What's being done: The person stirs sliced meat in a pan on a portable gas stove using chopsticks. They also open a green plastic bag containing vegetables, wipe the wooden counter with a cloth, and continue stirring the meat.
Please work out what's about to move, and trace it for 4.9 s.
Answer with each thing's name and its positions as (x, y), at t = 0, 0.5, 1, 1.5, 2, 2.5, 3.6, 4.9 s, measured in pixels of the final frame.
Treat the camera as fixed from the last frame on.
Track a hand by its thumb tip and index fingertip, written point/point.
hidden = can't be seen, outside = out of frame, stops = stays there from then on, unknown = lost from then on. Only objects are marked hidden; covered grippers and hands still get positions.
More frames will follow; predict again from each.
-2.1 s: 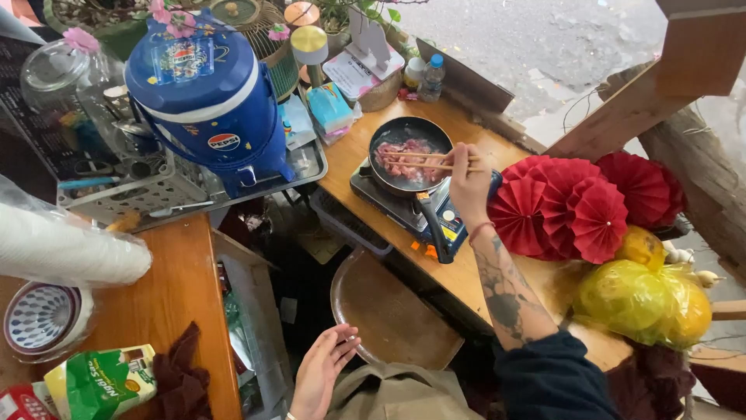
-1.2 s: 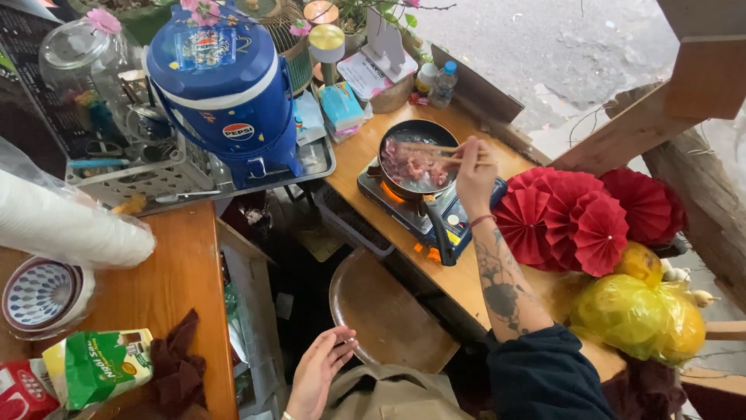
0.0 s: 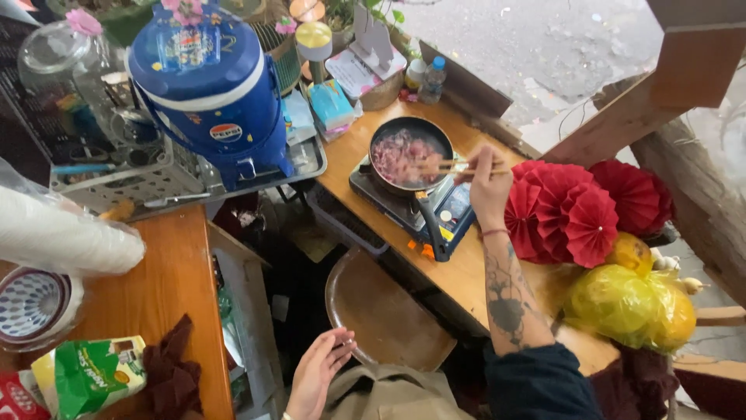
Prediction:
wooden chopsticks: (462, 167) (468, 158) (471, 168) (477, 174) (466, 163) (479, 156) (456, 170) (456, 164)
sliced pink meat: (407, 159) (405, 162) (403, 158) (403, 160) (406, 159) (408, 161) (406, 159) (424, 165)
left hand: (329, 336)/(346, 331) (327, 336)/(345, 330) (329, 333)/(346, 328) (327, 335)/(345, 330) (326, 335)/(344, 331) (327, 335)/(344, 330) (325, 337)/(343, 333) (415, 244)/(420, 244)
right hand: (483, 148)/(468, 163) (497, 144)/(482, 158) (502, 153)/(487, 167) (514, 152)/(495, 171) (497, 142)/(481, 156) (513, 144)/(495, 160) (492, 152)/(473, 167) (485, 149)/(468, 158)

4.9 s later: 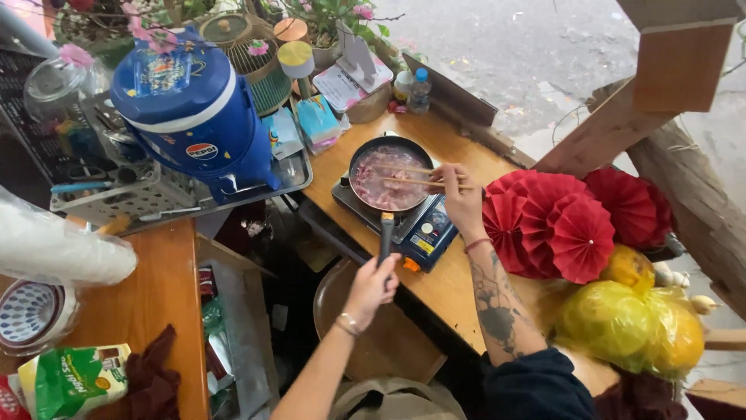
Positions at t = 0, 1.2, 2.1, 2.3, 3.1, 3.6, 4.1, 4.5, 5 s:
wooden chopsticks: (424, 177) (436, 187) (402, 191) (413, 198) hidden hidden hidden hidden hidden
sliced pink meat: (388, 180) (392, 164) (392, 175) (399, 179) hidden hidden hidden hidden hidden
left hand: (386, 259)/(393, 259) (321, 301)/(334, 299) (328, 322)/(332, 324) (339, 330)/(338, 332) outside outside outside outside outside
right hand: (453, 162)/(438, 172) (465, 179)/(452, 191) (411, 194)/(413, 193) (411, 214)/(432, 206) outside outside outside outside outside

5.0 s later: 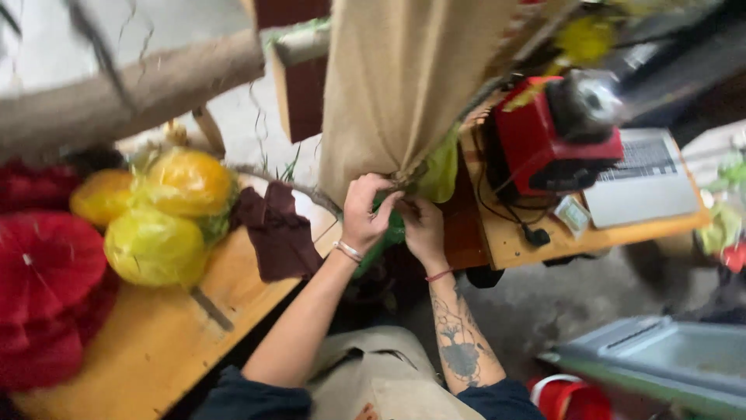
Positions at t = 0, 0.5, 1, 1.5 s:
left hand: (402, 193)/(397, 185) (399, 207)/(398, 196) (396, 176)/(393, 196) (413, 185)/(396, 189)
right hand: (402, 199)/(398, 203) (400, 209)/(400, 214) (422, 185)/(433, 202) (415, 179)/(423, 195)

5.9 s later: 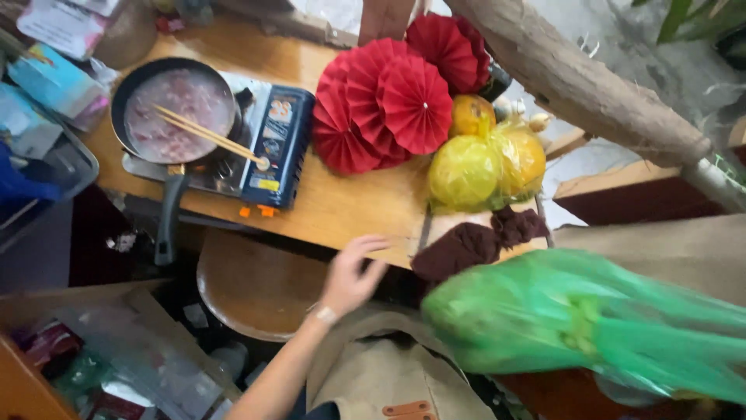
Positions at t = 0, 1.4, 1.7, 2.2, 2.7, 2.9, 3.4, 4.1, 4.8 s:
green plastic bag: (548, 315) (404, 176) (397, 173) (377, 188) (373, 193) (371, 194) (369, 189) (365, 185) (377, 181)
lime green inner bag of vegetables: (536, 313) (405, 179) (399, 177) (382, 209) (389, 200) (392, 192) (399, 182) (383, 193) (408, 179)
left hand: (370, 263)/(371, 251) (341, 235)/(350, 240) (377, 253)/(381, 232) (351, 262)/(359, 247) (395, 227)/(358, 185) (374, 209)/(378, 189) (368, 223)/(375, 228) (364, 234)/(317, 177) (388, 201)/(384, 133)
right hand: outside (513, 180)/(520, 171) (505, 260)/(492, 256) (381, 221)/(374, 200) (407, 193)/(393, 187) (413, 181)/(405, 179) (429, 166)/(425, 160) (443, 180)/(436, 177) (444, 173)/(435, 177)

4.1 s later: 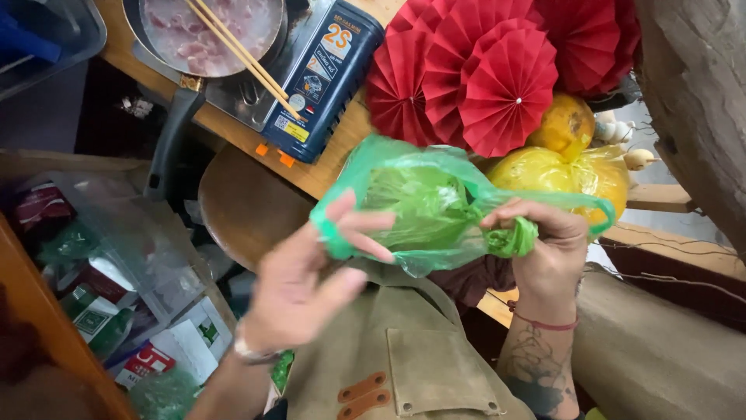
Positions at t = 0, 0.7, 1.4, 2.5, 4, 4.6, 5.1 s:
green plastic bag: (408, 204) (424, 195) (415, 185) (412, 199) stops
lime green inner bag of vegetables: (425, 210) (464, 209) (437, 205) (419, 227) (445, 212) (448, 211) (442, 217)
left hand: (385, 269)/(350, 193) (426, 216)/(459, 141) (403, 224)/(443, 208) (391, 290)/(406, 288) (440, 210)/(434, 215) (430, 208)/(422, 213) (424, 207)/(418, 211)
right hand: (507, 228)/(500, 217) (513, 222)/(498, 221) (507, 225)/(501, 223) (498, 246)/(487, 238) (513, 204)/(510, 198) (497, 203)/(490, 196) (450, 218)/(452, 216)

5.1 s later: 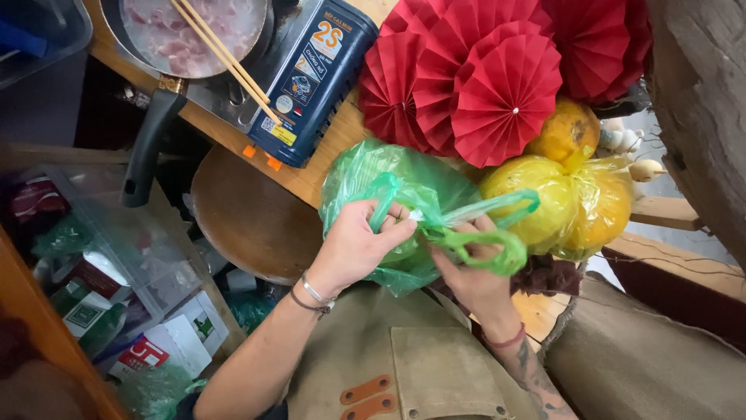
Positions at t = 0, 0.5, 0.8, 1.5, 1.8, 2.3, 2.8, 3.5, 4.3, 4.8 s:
green plastic bag: (399, 210) (397, 214) (397, 211) (401, 214) (389, 213) (408, 223) (411, 214) (413, 210) (405, 210) (406, 215)
lime green inner bag of vegetables: (425, 236) (426, 236) (432, 235) (424, 239) (410, 228) (407, 239) (416, 240) (417, 235) (414, 248) (405, 235)
left hand: (407, 225)/(402, 228) (406, 228)/(388, 245) (423, 233)/(390, 249) (390, 213)/(372, 229) (427, 227)/(381, 230) (374, 200)/(368, 214) (395, 217)/(380, 235) (405, 247)/(385, 247) (386, 248)/(368, 248) (375, 225)/(353, 248)
right hand: (434, 238)/(436, 234) (452, 238)/(456, 238) (441, 236)/(444, 233) (458, 245)/(459, 239) (446, 248)/(447, 243) (461, 263)/(463, 258) (452, 279)/(456, 276) (417, 239)/(453, 210) (438, 222)/(458, 224) (422, 256)/(416, 225)

